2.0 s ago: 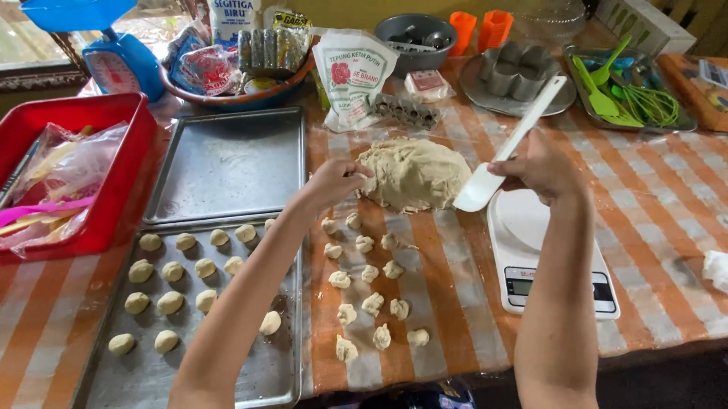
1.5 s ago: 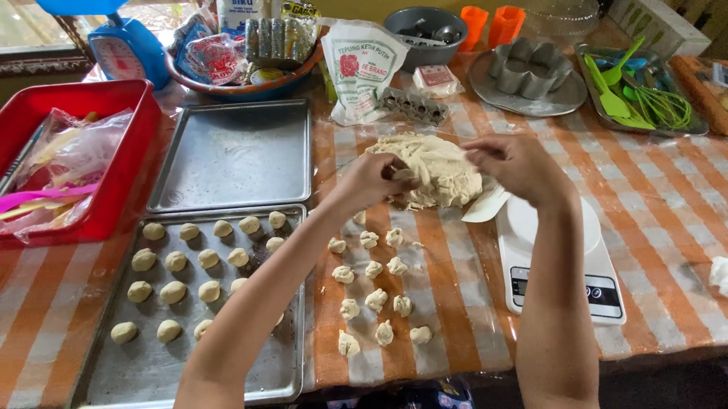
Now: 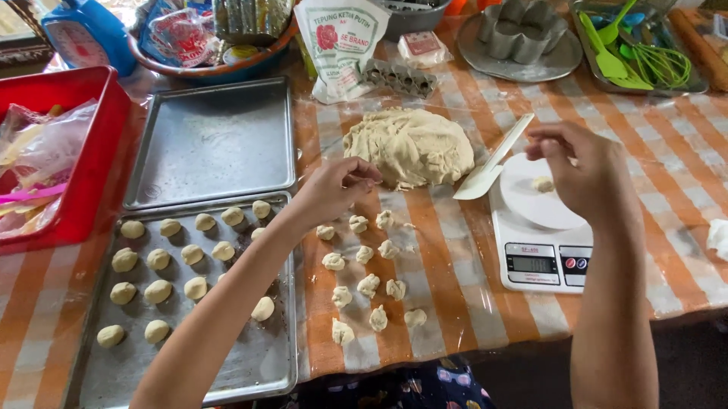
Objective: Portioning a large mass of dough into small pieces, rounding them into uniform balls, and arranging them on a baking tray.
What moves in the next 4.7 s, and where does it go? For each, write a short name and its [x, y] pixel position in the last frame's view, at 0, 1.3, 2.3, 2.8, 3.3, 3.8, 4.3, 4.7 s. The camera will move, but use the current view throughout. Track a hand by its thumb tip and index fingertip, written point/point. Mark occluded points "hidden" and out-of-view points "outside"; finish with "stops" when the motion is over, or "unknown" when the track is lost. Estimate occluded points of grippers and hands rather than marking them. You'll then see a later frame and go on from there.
white plastic spatula: [496, 157] [496, 157] [495, 153] [496, 75] [423, 99] [409, 114] [407, 114] [390, 121]
small dough piece: [543, 184] [539, 184] [422, 269] stops
left hand: [371, 185]/[380, 180] [370, 183]/[378, 180] [353, 173]/[347, 158] [361, 171]/[354, 159] [361, 178]/[349, 157] [357, 169]/[353, 172] [352, 173]/[348, 182] [337, 174]/[340, 174]
right hand: [550, 142]/[529, 135] [529, 188]/[534, 185] [480, 150]/[498, 124] [489, 110]/[502, 85] [388, 139]/[406, 108] [374, 148]/[387, 147] [374, 146]/[385, 145] [372, 159]/[375, 151]

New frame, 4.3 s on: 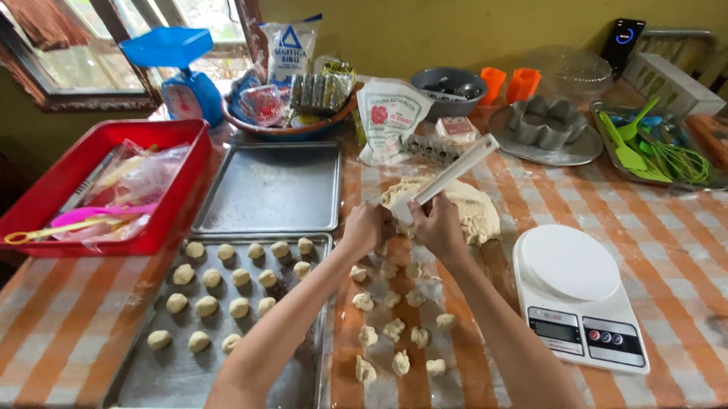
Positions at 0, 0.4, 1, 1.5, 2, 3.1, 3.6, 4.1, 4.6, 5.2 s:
white plastic spatula: [444, 180] [430, 183] [455, 173] [441, 179] [460, 170] [433, 177] [442, 179] [451, 180] [435, 187] [430, 182]
left hand: [388, 226]/[383, 233] [373, 225]/[375, 226] [391, 229]/[393, 229] [395, 229]/[390, 228] [393, 232]/[387, 225] [397, 226]/[388, 222] [380, 210]/[384, 213] [373, 223]/[377, 218] [376, 222]/[372, 217] [367, 225]/[371, 210]
right hand: [412, 203]/[421, 204] [409, 214]/[412, 208] [419, 201]/[426, 197] [413, 205]/[417, 202] [420, 198]/[426, 193] [412, 213]/[419, 210] [412, 217]/[422, 213] [409, 205]/[412, 197] [399, 205]/[398, 197] [405, 215]/[412, 224]

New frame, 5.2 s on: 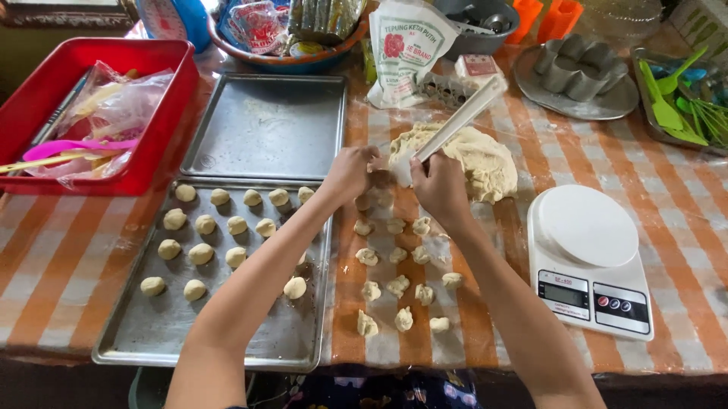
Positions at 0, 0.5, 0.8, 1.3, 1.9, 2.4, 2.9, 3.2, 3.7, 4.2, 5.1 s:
white plastic spatula: [448, 130] [447, 136] [441, 132] [558, 157] [535, 163] stops
small dough piece: hidden hidden hidden hidden hidden [600, 193] [587, 216] [587, 216] [587, 216] [582, 217] [445, 249]
left hand: [371, 174]/[376, 157] [379, 171]/[376, 175] [382, 169]/[372, 167] [407, 147]/[409, 149] [453, 157]/[451, 154] [414, 176]/[421, 176] [406, 193]/[416, 190] [372, 229]/[374, 237] [387, 195]/[402, 178] [380, 187]/[395, 173] [379, 179]/[383, 175]
right hand: [416, 165]/[422, 176] [406, 164]/[415, 179] [407, 170]/[417, 184] [532, 186]/[566, 149] [450, 166]/[439, 142] [590, 194]/[590, 184] [651, 189]/[642, 171] [642, 194]/[634, 188] [632, 199]/[623, 192] [580, 223]/[579, 206] [540, 163]/[554, 170]

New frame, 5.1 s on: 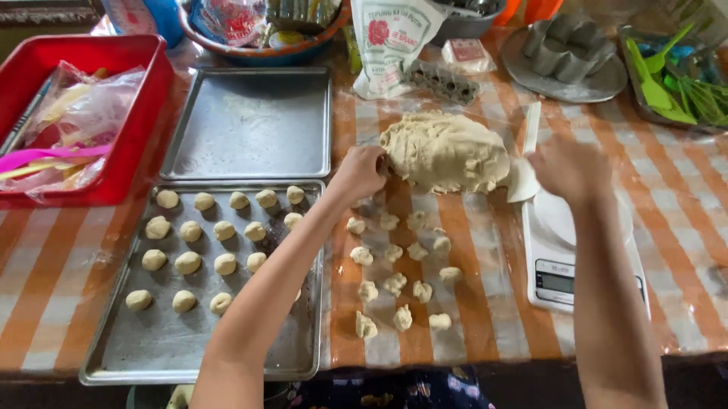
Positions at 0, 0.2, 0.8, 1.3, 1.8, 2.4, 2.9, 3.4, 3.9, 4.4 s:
white plastic spatula: [528, 152] [526, 150] [450, 81] [420, 112] [439, 99] [436, 102] [436, 100] [444, 94] [432, 108] [418, 113]
left hand: [372, 177]/[375, 173] [374, 176]/[381, 145] [390, 169]/[387, 158] [385, 174]/[389, 161] [386, 165]/[386, 152] [386, 157]/[387, 159] [377, 161]/[374, 166] [376, 162]/[372, 145] [372, 162]/[370, 160] [373, 162]/[367, 162]
right hand: [535, 153]/[549, 159] [516, 169]/[528, 144] [415, 120]/[417, 100] [401, 137]/[404, 135] [410, 132]/[411, 129] [409, 132]/[409, 132] [410, 135]/[409, 135] [407, 135]/[408, 133] [396, 136]/[397, 132] [387, 139]/[388, 135]

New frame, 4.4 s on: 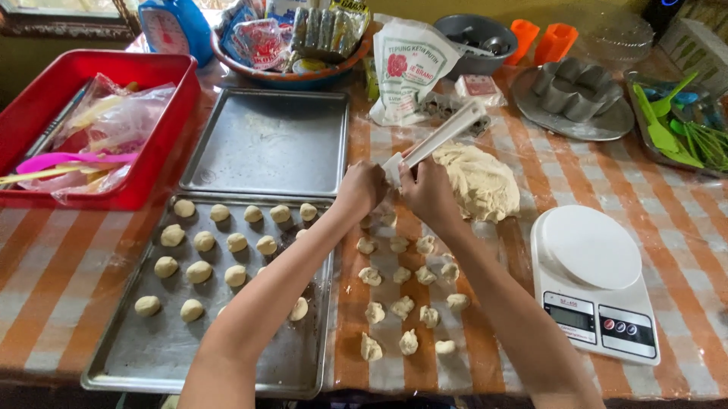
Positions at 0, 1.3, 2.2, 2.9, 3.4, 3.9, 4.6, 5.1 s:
white plastic spatula: [432, 142] [525, 209] [526, 209] [526, 209] [526, 209] [526, 209] [521, 207] [541, 143]
small dough piece: hidden [433, 181] [594, 238] [598, 240] [594, 237] [447, 242] stops
left hand: [383, 185]/[378, 185] [428, 191]/[444, 184] [421, 198]/[433, 191] [368, 194]/[373, 196] [367, 192]/[371, 196] [379, 195]/[377, 194] [421, 202]/[403, 194] [393, 194]/[395, 191]
right hand: [400, 165]/[402, 161] [532, 204]/[531, 196] [602, 242]/[588, 238] [604, 221]/[594, 219] [586, 242]/[585, 240] [446, 253]/[443, 245] [515, 214]/[515, 187] [525, 159]/[520, 141]

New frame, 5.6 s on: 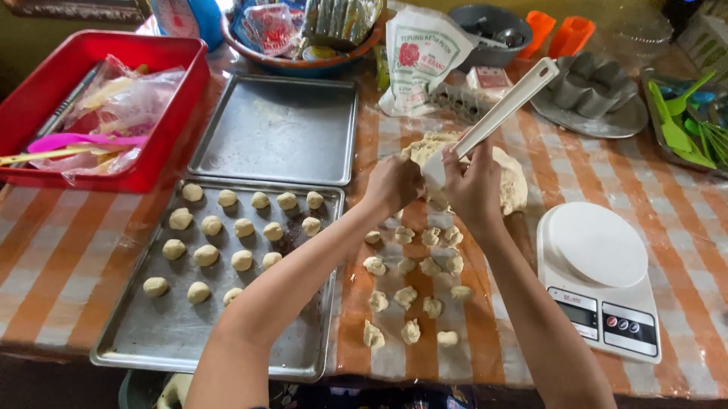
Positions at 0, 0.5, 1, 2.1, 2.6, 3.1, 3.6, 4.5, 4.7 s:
white plastic spatula: [489, 123] [449, 130] [463, 144] [460, 144] [489, 145] [464, 143] [597, 145] [563, 212] [563, 212]
small dough piece: hidden hidden hidden hidden hidden hidden [407, 156] [561, 190] [609, 222]
left hand: [418, 187]/[417, 185] [414, 189]/[412, 190] [425, 197]/[414, 184] [412, 188]/[410, 187] [412, 194]/[409, 187] [402, 186]/[399, 186] [410, 154]/[419, 160] [507, 196]/[505, 185] [426, 190]/[423, 179]
right hand: [452, 150]/[471, 133] [432, 166]/[449, 133] [445, 178]/[445, 172] [437, 168]/[440, 168] [445, 161]/[444, 161] [433, 167]/[433, 168] [550, 164]/[567, 167] [553, 201]/[555, 188] [594, 227]/[605, 223]

